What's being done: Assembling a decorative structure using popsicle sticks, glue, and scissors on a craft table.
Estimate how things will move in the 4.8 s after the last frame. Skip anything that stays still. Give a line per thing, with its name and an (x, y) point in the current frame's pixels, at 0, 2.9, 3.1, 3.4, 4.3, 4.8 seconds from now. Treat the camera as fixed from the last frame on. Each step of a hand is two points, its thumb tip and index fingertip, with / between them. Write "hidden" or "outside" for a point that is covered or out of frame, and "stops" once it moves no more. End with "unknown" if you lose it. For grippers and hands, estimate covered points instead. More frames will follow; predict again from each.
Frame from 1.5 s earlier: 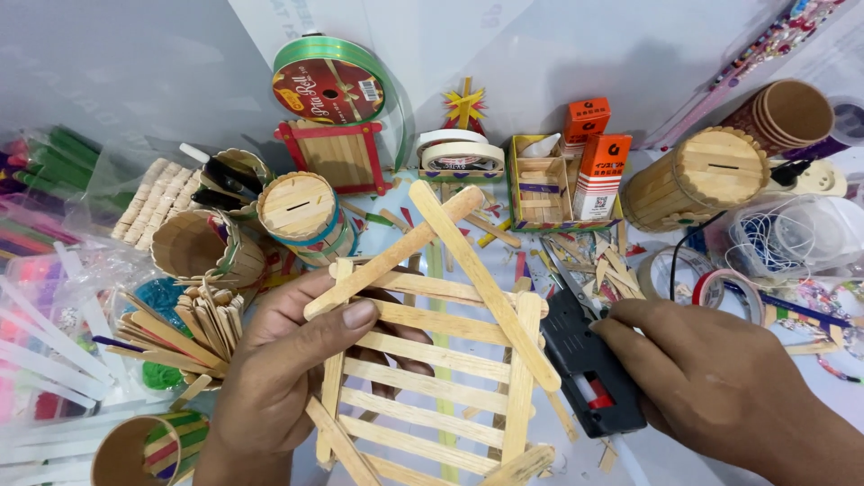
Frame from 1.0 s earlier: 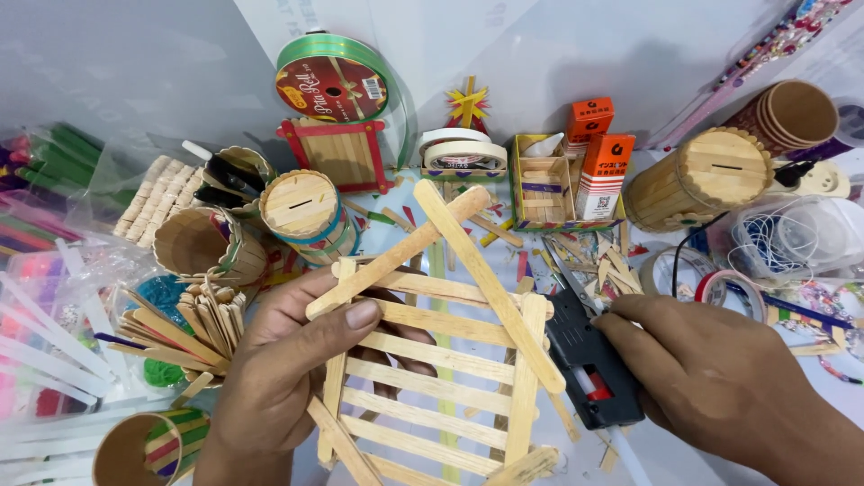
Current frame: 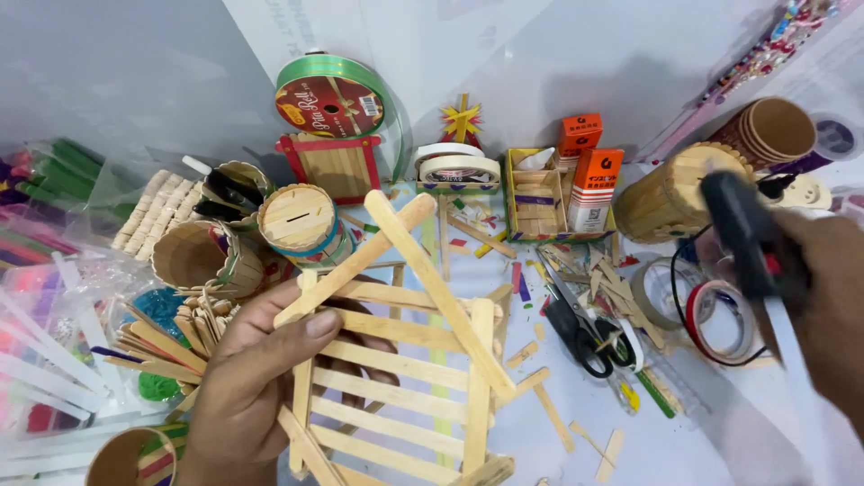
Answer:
popsicle stick frame structure: (394, 358) (495, 397) (488, 368) (452, 333) (442, 326) (454, 325)
black hot glue gun: (753, 243) (743, 188) stops
left hand: (330, 315)/(365, 282) outside/(485, 483) (485, 461)/(511, 451) (453, 401)/(493, 394) (465, 387)/(492, 356) (461, 443)/(468, 420)

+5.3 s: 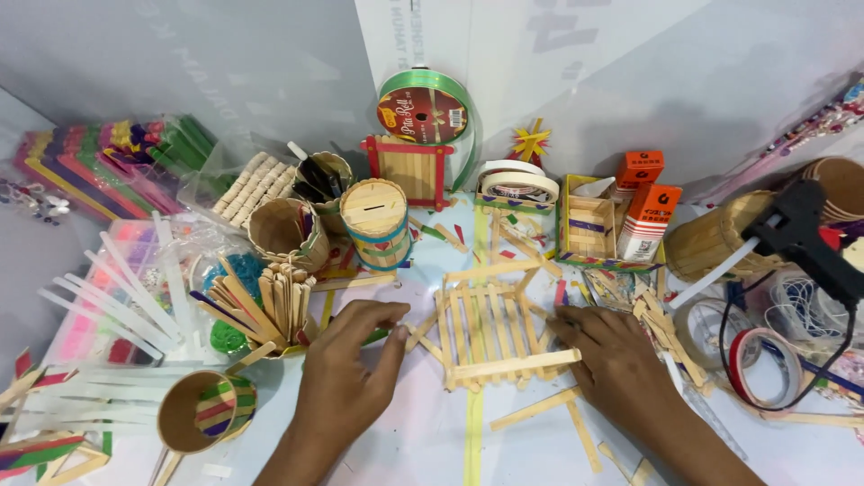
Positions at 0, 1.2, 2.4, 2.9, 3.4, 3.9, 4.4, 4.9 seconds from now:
popsicle stick frame structure: (491, 331) (494, 329) (533, 326) (494, 283) stops
left hand: (398, 330)/(403, 309) (409, 351)/(418, 327) (402, 366)/(404, 340) (386, 268)/(404, 271) (398, 276)/(402, 267) (395, 280)/(396, 270) (410, 317)/(400, 264) (411, 334)/(400, 265)
right hand: (575, 352)/(547, 319) (571, 360)/(539, 312) (676, 348)/(650, 331) (592, 268)/(578, 246) (581, 270)/(566, 252) (597, 273)/(588, 249) (595, 278)/(585, 248) (587, 275)/(577, 253)

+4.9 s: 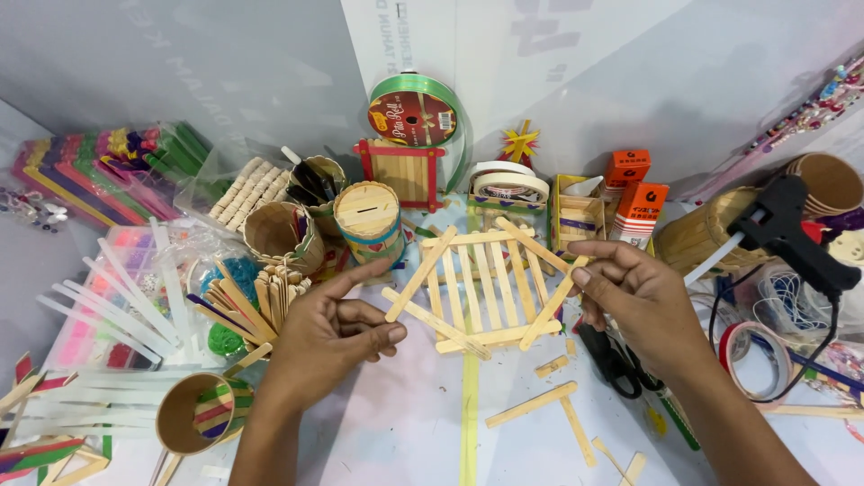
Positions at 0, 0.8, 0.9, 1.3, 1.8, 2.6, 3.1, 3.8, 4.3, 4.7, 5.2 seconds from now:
popsicle stick frame structure: (483, 288) (486, 287) (485, 286) (482, 289) (484, 296) (500, 336) (490, 333) (490, 335) (487, 334) (483, 332) (480, 331)
left hand: (404, 333)/(393, 266) (14, 476)/outside outside (329, 343)/(345, 323) (391, 294)/(401, 300) (401, 351)/(405, 345) (393, 346)/(405, 340) (436, 301)/(424, 281) (446, 290)/(435, 275) (434, 291)/(428, 269) (433, 284)/(432, 271)
right hand: (575, 273)/(566, 252) (577, 274)/(568, 251) (576, 273)/(568, 249) (572, 273)/(558, 255) (573, 290)/(556, 272) (575, 347)/(573, 344) (559, 347)/(559, 352) (572, 349)/(550, 345) (549, 380)/(540, 365) stops

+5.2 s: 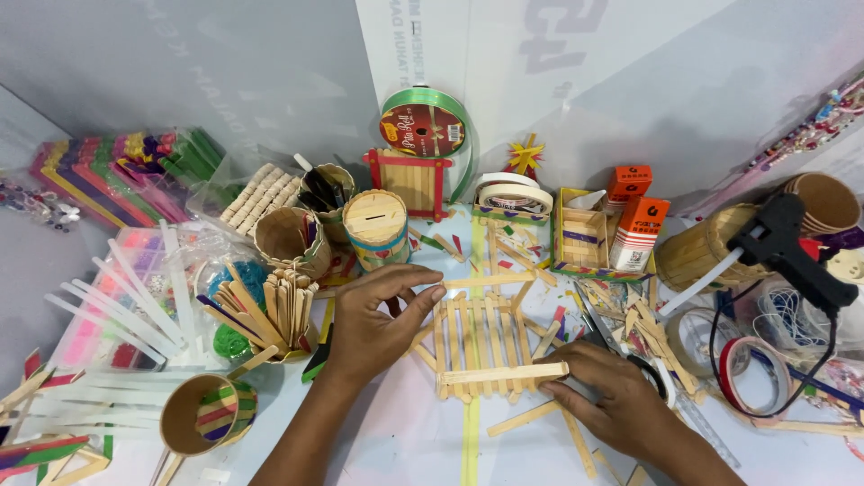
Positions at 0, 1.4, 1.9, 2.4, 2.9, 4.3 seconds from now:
popsicle stick frame structure: (486, 339) (485, 340) (485, 340) (485, 341) (487, 336) (503, 328)
right hand: (547, 388)/(541, 372) (540, 393)/(537, 375) (540, 392)/(540, 381) (539, 396)/(542, 390) (546, 396)/(541, 383) (566, 377)/(559, 363)

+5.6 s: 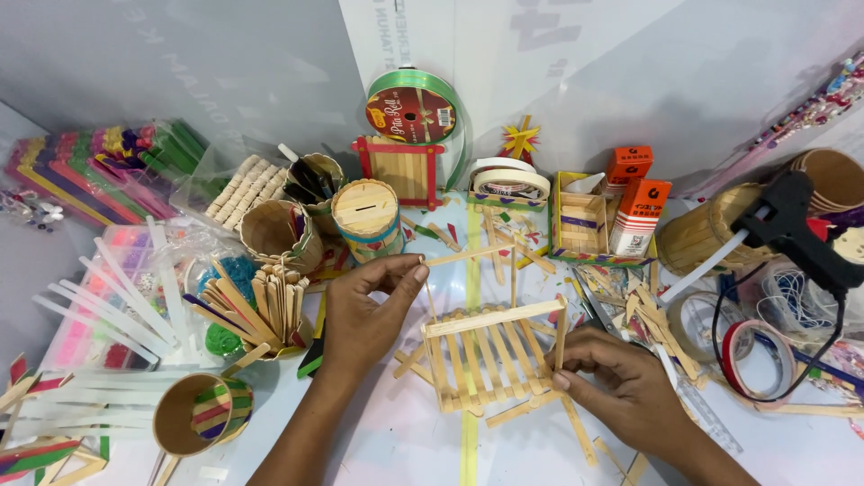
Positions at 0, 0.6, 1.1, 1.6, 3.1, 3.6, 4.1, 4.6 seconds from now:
left hand: (422, 270)/(421, 259) (422, 272)/(421, 262) (432, 332)/(434, 290) (443, 349)/(445, 296) (203, 299)/(211, 279) (188, 284)/(181, 275) (253, 311)/(244, 291) (47, 156)/(87, 141)
right hand: (557, 376)/(543, 367) (555, 374)/(543, 365) (554, 351)/(541, 329) (580, 364)/(569, 350) (621, 340)/(611, 327) (624, 339)/(614, 327) (631, 337)/(610, 313) (632, 333)/(619, 315)

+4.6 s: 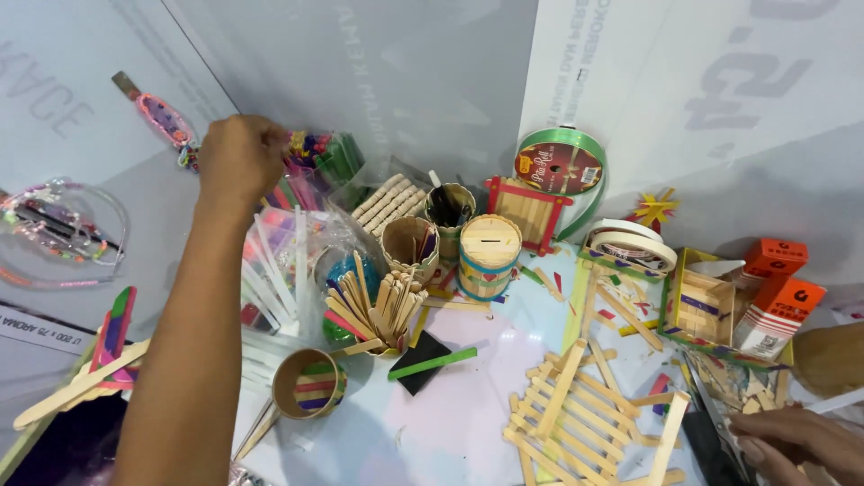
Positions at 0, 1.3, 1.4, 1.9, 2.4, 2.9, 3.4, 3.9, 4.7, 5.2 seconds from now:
left hand: (259, 149)/(287, 143) (326, 170)/(330, 149) (329, 171)/(323, 162) (326, 166)/(311, 148) (307, 156)/(309, 167) (307, 161)/(324, 158) (313, 162)/(313, 169) (314, 157)/(331, 147) (329, 149)/(331, 138) (324, 143)/(331, 134)
right hand: (745, 443)/(730, 418) (742, 446)/(719, 425) (742, 447)/(722, 425) (730, 450)/(713, 430) (737, 456)/(712, 428) (732, 455)/(709, 424) (724, 462)/(697, 426) (393, 212)/(409, 215) (337, 156)/(351, 161) (326, 154)/(344, 165)

